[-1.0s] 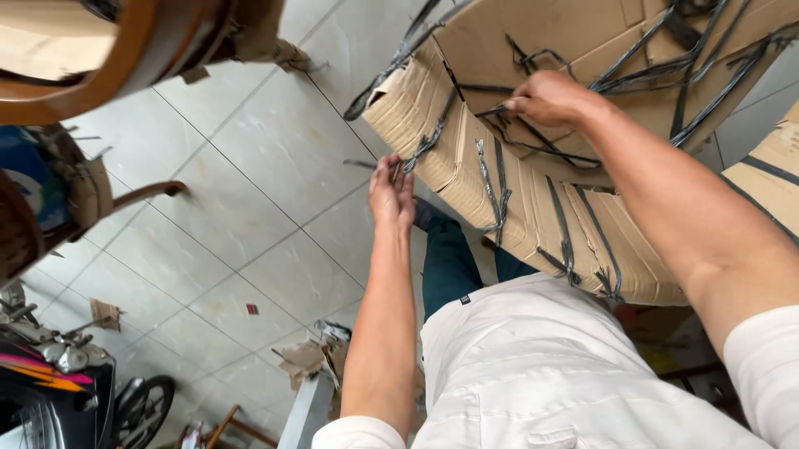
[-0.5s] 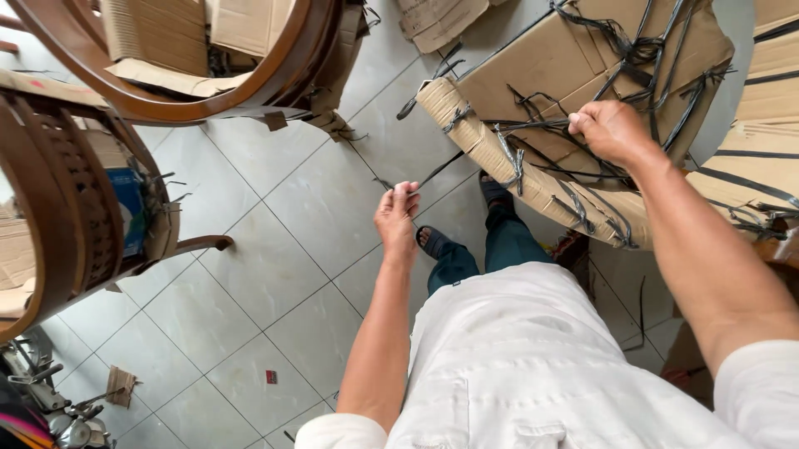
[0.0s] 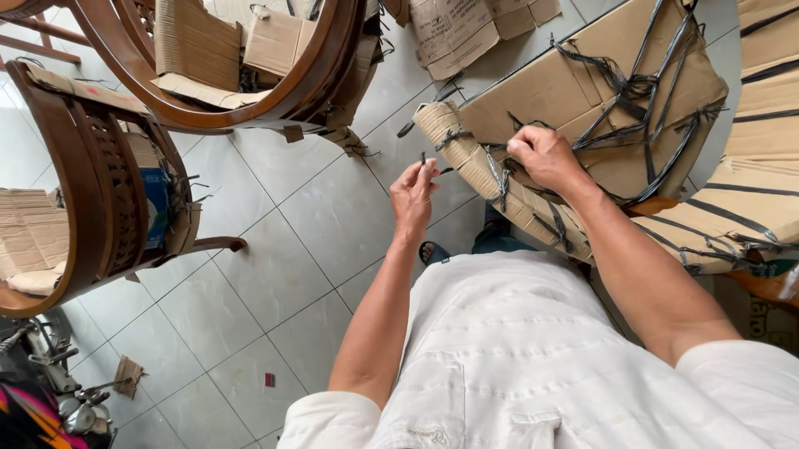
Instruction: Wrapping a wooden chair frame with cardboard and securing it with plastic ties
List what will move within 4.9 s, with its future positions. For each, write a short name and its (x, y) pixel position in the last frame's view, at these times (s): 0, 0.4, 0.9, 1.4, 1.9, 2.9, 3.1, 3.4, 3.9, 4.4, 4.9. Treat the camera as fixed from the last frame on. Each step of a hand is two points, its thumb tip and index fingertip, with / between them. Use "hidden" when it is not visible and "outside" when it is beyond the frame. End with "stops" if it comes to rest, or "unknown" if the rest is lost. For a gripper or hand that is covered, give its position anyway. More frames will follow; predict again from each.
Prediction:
black plastic tie: (452, 168) (474, 142) (469, 154) (468, 155) (458, 152) (460, 162) (467, 163) (463, 165) (471, 160) (478, 156) (463, 165)
left hand: (431, 162)/(434, 161) (463, 154)/(467, 149) (472, 158)/(478, 166) (461, 151)/(465, 162) (450, 146)/(460, 162) (467, 167)/(458, 169) (463, 154)/(476, 169) (459, 167)/(469, 178) (441, 177)/(446, 190) (479, 162)/(475, 158) (475, 162)/(474, 160)
right hand: (512, 145)/(508, 148) (497, 140)/(496, 142) (472, 132)/(468, 129) (480, 147)/(468, 142) (461, 163)/(454, 142) (463, 155)/(468, 158) (465, 157)/(471, 162) (464, 156)/(472, 159) (489, 143)/(499, 151) (482, 146)/(490, 153) (463, 149)/(459, 155)

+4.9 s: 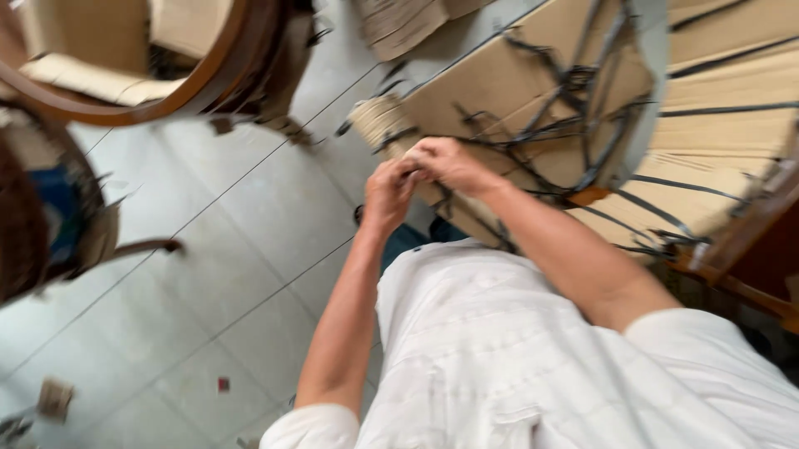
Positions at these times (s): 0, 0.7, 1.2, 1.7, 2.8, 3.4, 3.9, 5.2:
black plastic tie: (409, 171) (411, 155) (410, 160) (404, 159) (405, 169) (412, 167) (442, 161) (442, 161)
cardboard-wrapped wooden chair: (568, 131) (568, 131) (568, 131) (568, 131) (568, 131) (568, 131) (568, 131) (568, 166)
left hand: (421, 170)/(420, 167) (403, 160)/(394, 145) (410, 173)/(393, 137) (409, 173)/(391, 138) (404, 172)/(405, 166) (404, 174)/(404, 173) (396, 184)/(385, 175) (427, 157)/(396, 164)
right hand: (409, 154)/(405, 159) (409, 169)/(412, 168) (413, 161)/(417, 160) (411, 157)/(410, 149) (413, 166)/(414, 171) (408, 167)/(407, 168) (427, 152)/(424, 144) (562, 223)/(560, 215)

